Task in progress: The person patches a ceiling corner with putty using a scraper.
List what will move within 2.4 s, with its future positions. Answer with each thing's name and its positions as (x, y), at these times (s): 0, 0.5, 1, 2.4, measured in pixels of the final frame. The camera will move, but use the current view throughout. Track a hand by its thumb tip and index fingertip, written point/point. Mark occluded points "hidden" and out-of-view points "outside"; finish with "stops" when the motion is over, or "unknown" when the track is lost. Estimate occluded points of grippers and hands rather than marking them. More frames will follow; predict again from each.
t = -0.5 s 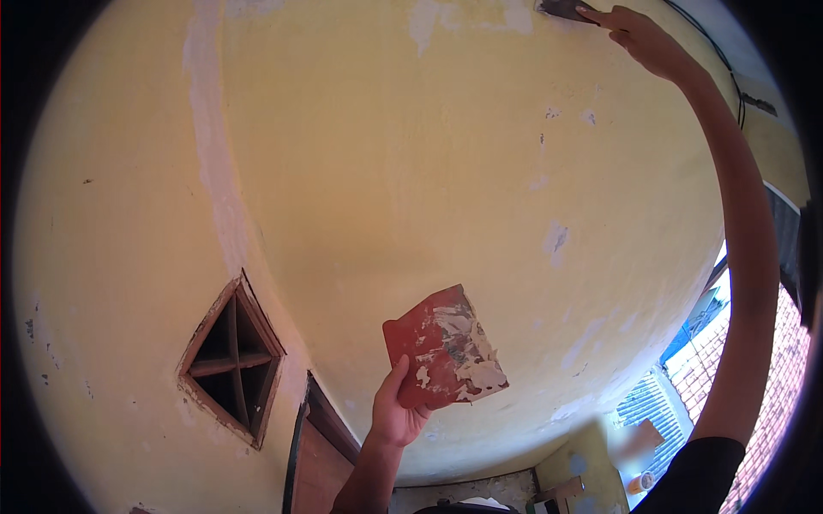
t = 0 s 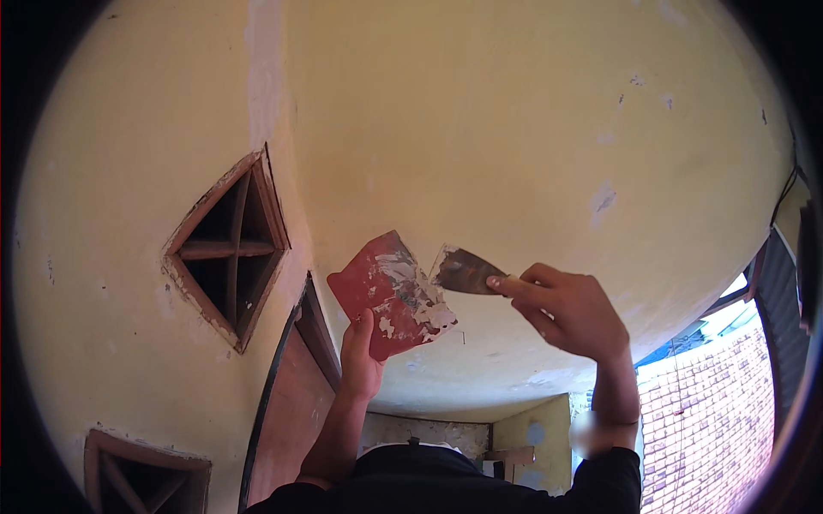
red putty board: (391, 296) (379, 321) (399, 326) (458, 333)
metal scraper with yellow handle: (482, 278) (455, 336) (446, 342) (687, 10)
left hand: (363, 313)/(380, 295) (380, 347)/(380, 328) (410, 359)/(396, 335) (425, 367)/(436, 329)
right hand: (525, 298)/(502, 279) (466, 358)/(462, 337) (464, 370)/(455, 347) (691, 24)/(685, 3)

